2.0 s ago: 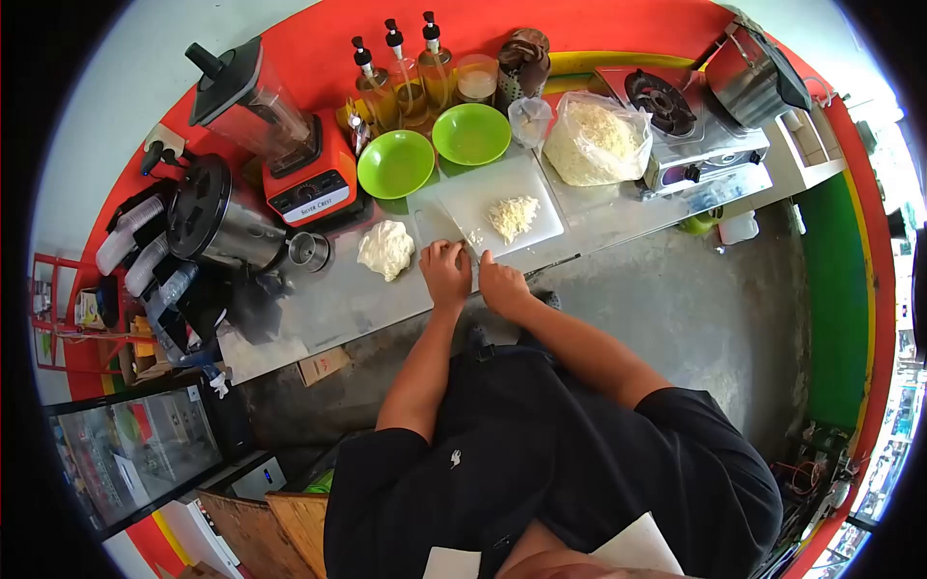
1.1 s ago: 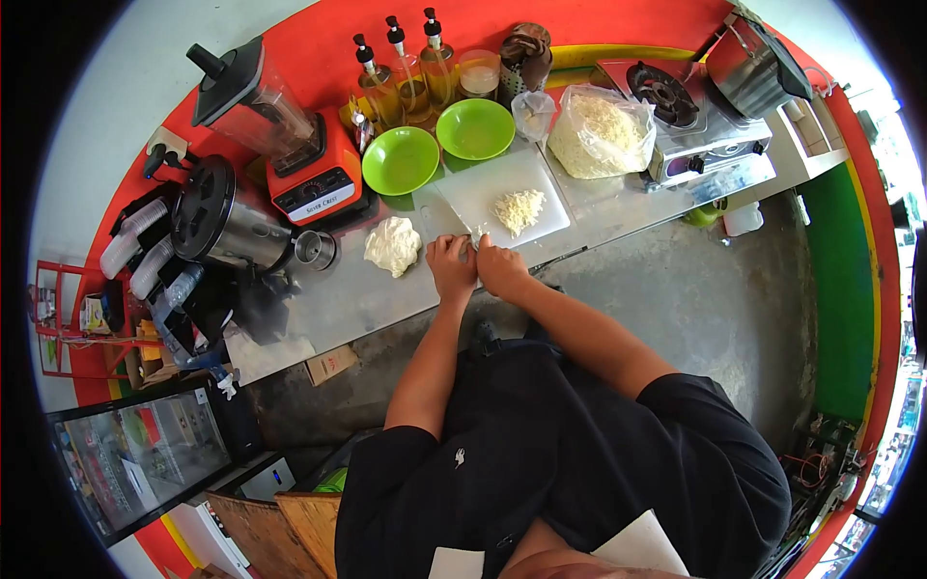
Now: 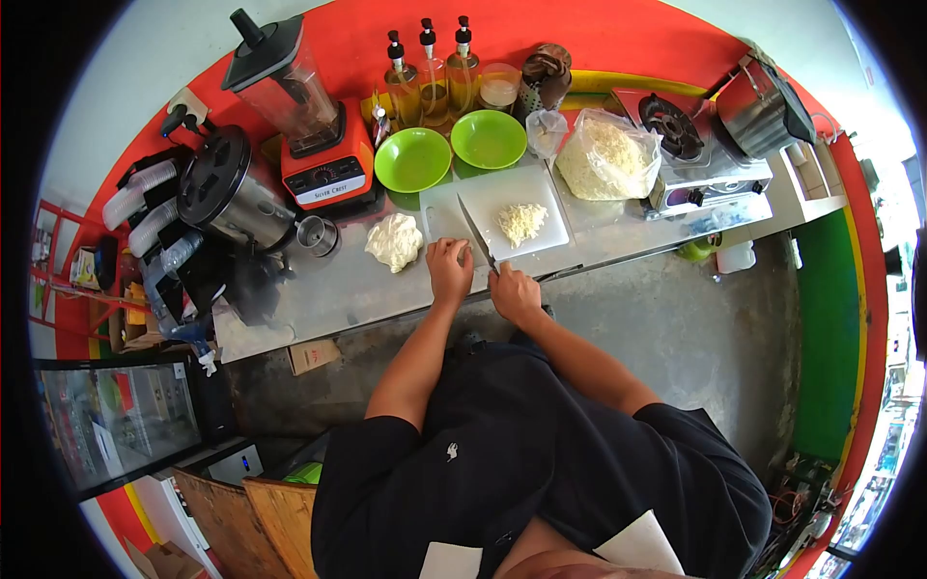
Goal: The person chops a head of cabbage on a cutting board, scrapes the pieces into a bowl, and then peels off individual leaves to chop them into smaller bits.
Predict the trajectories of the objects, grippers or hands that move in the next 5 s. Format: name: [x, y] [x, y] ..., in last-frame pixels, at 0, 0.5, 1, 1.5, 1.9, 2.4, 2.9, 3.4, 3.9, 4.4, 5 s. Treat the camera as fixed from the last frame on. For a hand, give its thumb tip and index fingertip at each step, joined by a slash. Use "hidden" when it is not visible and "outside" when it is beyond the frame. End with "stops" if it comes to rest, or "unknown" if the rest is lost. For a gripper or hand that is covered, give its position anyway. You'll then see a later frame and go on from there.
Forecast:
kitchen knife: [477, 234] [468, 238] [462, 236] [462, 241] [457, 239] stops
right hand: [494, 279]/[504, 273] [485, 266]/[499, 275] [479, 269]/[494, 274] [483, 272]/[496, 278] [483, 276]/[495, 279] [480, 274]/[493, 277] [477, 273]/[491, 277] [479, 278]/[490, 280] [474, 275]/[487, 279] [479, 275]/[488, 275] [473, 281]/[487, 282]

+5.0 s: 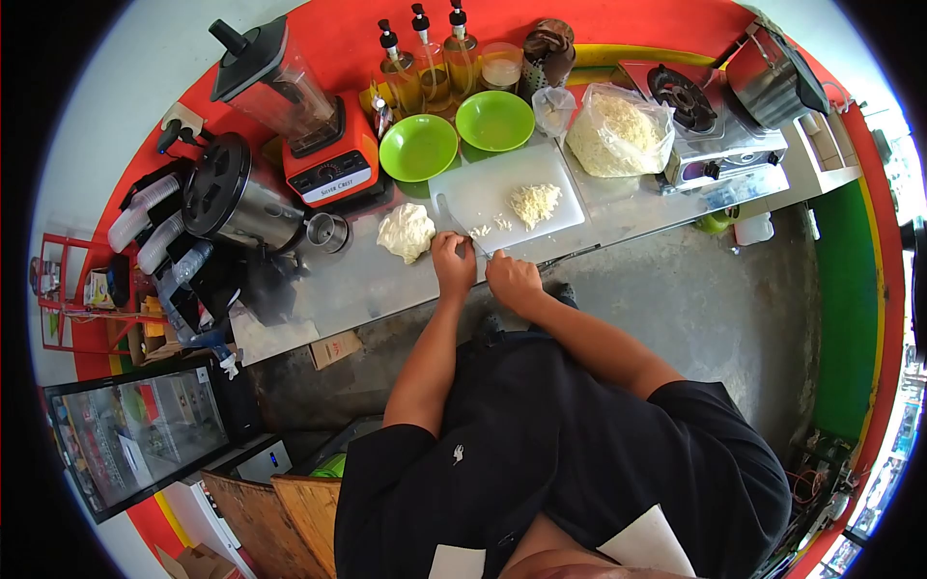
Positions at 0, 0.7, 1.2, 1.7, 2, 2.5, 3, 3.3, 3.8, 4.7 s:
kitchen knife: [463, 229] [496, 223] [577, 183] [573, 181] [533, 188] [500, 163] [532, 116] [538, 117] [534, 125] [531, 133]
white cutting board: [505, 198] [505, 198] [505, 198] [514, 216] [481, 237] [439, 223] [465, 147] [461, 131] [465, 141] [454, 143]
pile of chopped cabbage: [535, 203] [535, 203] [535, 203] [542, 218] [512, 231] [464, 193] [490, 129] [484, 117] [489, 137] [481, 134]
left hand: [469, 242]/[466, 241] [452, 239]/[442, 234] [449, 230]/[438, 229] [462, 244]/[466, 245] [429, 281]/[442, 282] [420, 297]/[430, 287] [431, 199]/[433, 193] [427, 172]/[430, 168] [432, 178]/[437, 176] [434, 183]/[433, 180]
right hand: [489, 267]/[503, 268] [515, 260]/[527, 264] [585, 214]/[591, 223] [591, 208]/[599, 219] [562, 205]/[570, 215] [520, 176]/[519, 172] [576, 142]/[572, 138] [574, 139]/[573, 136] [567, 144]/[566, 141] [563, 149]/[562, 147]

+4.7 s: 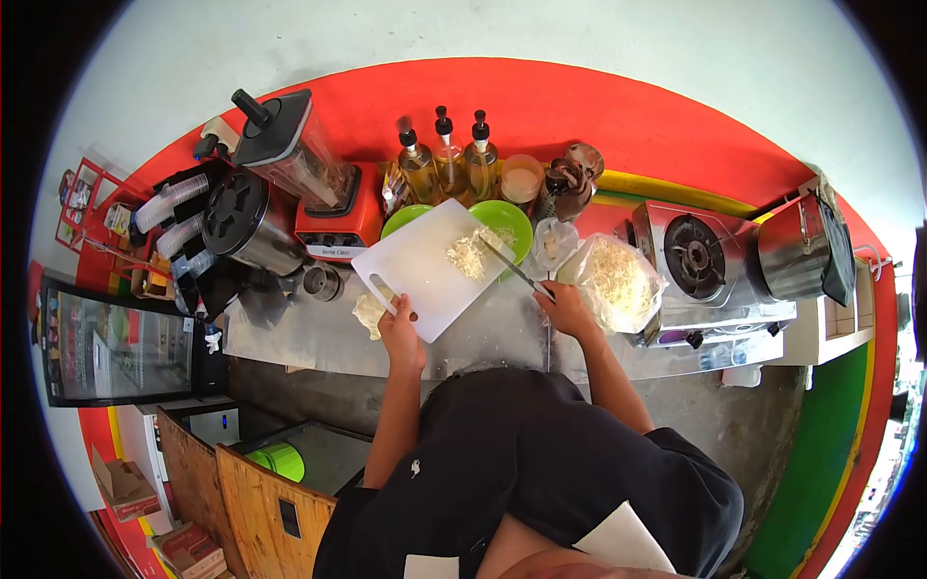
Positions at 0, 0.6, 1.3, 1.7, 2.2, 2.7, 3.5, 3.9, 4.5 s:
kitchen knife: [516, 269] [517, 264] [506, 270] [483, 290] [514, 260] [465, 288] [471, 295] [519, 256] [539, 278]
white cutting board: [433, 268] [434, 268] [433, 270] [434, 270] [432, 272] [434, 273] [439, 278] [440, 281] [438, 315]
pile of chopped cabbage: [471, 253] [472, 252] [487, 243] [493, 238] stops
left hand: [406, 298]/[408, 291] [408, 298]/[412, 294] [404, 299]/[408, 295] [407, 299]/[411, 292] [404, 298]/[410, 297] [406, 297]/[411, 294] [411, 304]/[416, 307] [411, 309]/[415, 317] [396, 362]/[401, 362]
right hand: [538, 296]/[540, 290] [537, 293]/[540, 287] [531, 299]/[532, 291] [517, 311]/[518, 302] [532, 286]/[535, 277] [502, 312]/[500, 305] [504, 318]/[500, 308] [532, 275]/[532, 271] [538, 295]/[539, 289]

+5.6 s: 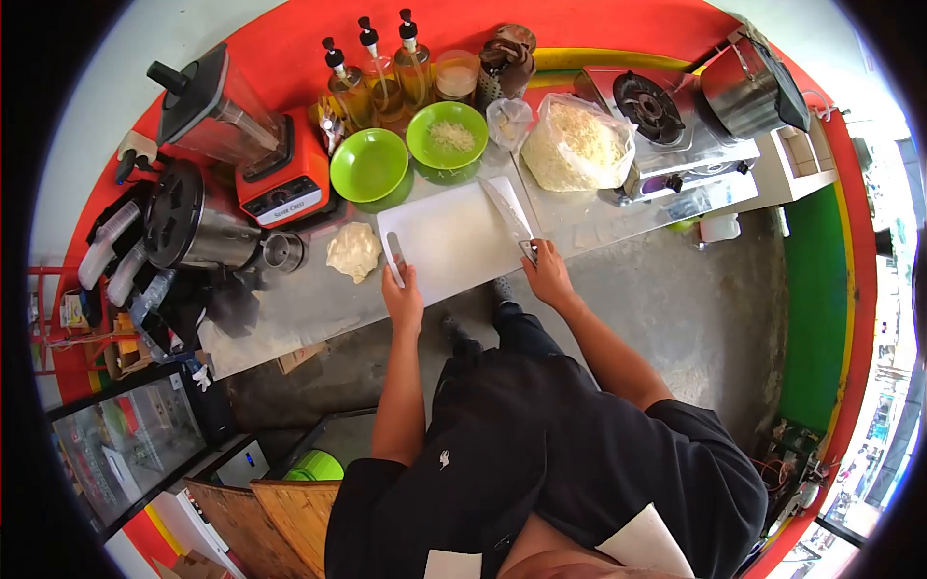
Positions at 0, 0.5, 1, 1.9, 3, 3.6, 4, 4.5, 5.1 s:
white cutting board: [453, 239] [456, 243] [456, 263] stops
head of cabbage: [353, 250] [353, 250] [350, 255] [388, 250] [381, 247] [416, 251] [433, 242] [459, 222] [471, 230]
left hand: [411, 265]/[399, 254] [406, 277]/[395, 262] [373, 260]/[328, 250] [408, 272]/[364, 220] [349, 220]/[347, 205] [380, 230]/[369, 211] [404, 250]/[387, 229] [439, 246]/[423, 219] [442, 242]/[427, 213]
right hand: [525, 259]/[533, 242] [517, 253]/[527, 234] [428, 255]/[422, 233] [397, 215]/[381, 218] [403, 219]/[388, 195] [402, 294]/[437, 174] [406, 277]/[463, 160] [435, 211]/[471, 146] [462, 229]/[507, 169]

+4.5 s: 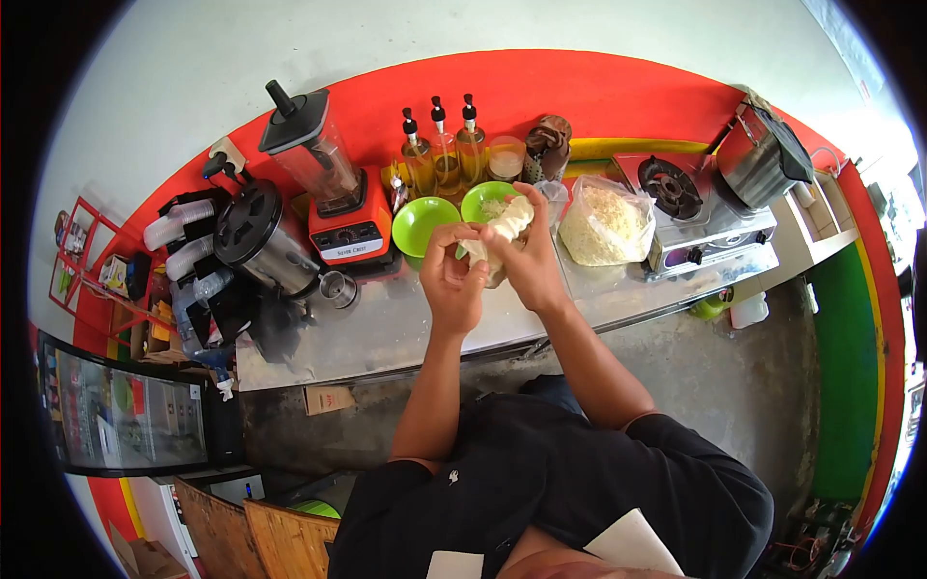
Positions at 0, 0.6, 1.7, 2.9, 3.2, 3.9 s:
head of cabbage: [501, 236] [510, 238] [492, 253] [502, 267] [500, 271] [515, 265]
left hand: [484, 261]/[475, 236] [487, 254]/[478, 231] [474, 243]/[470, 232] [475, 249]/[470, 238] [469, 245]/[462, 233] [486, 256]/[480, 244]
right hand: [484, 233]/[514, 192] [503, 247]/[539, 205] [500, 253]/[508, 212] [508, 276]/[514, 227] [509, 286]/[508, 234] [527, 269]/[524, 228]

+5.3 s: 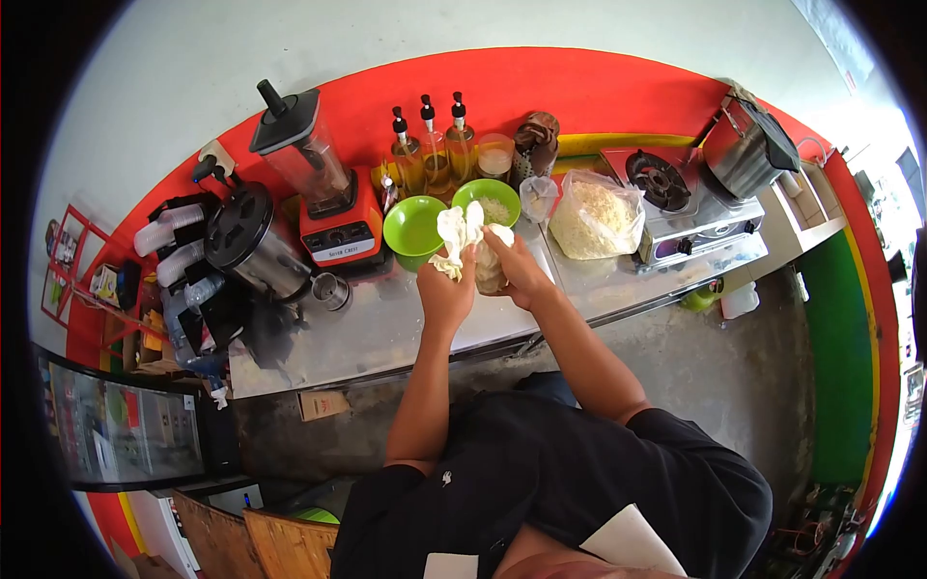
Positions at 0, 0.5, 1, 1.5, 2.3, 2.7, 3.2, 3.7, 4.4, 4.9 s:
kitchen knife: [545, 319] [545, 319] [545, 319] [545, 319] [545, 319] [545, 319] [545, 319] [545, 319] [545, 319] [506, 243]
head of cabbage: [491, 259] [493, 256] [497, 258] [496, 268] [497, 266] [426, 302] [388, 310] [394, 304] stops
cabbage leaf: [456, 236] [450, 238] [465, 243] [458, 247] [392, 248] [356, 309] [346, 366] [369, 327] [485, 279] [470, 270]
left hand: [474, 246]/[466, 235] [471, 252]/[468, 238] [475, 258]/[474, 244] [483, 268]/[477, 246] [419, 255]/[407, 239] [377, 311]/[369, 303] [357, 366]/[349, 364] [376, 335]/[372, 331] [482, 294]/[471, 293] [480, 291]/[477, 279]
right hand: [488, 232]/[488, 232] [488, 240]/[488, 226] [499, 245]/[497, 231] [499, 269]/[491, 233] [520, 247]/[480, 240] [413, 317]/[431, 275] [386, 334]/[386, 282] [406, 317]/[406, 270] [545, 311]/[562, 290] [544, 307]/[551, 302]

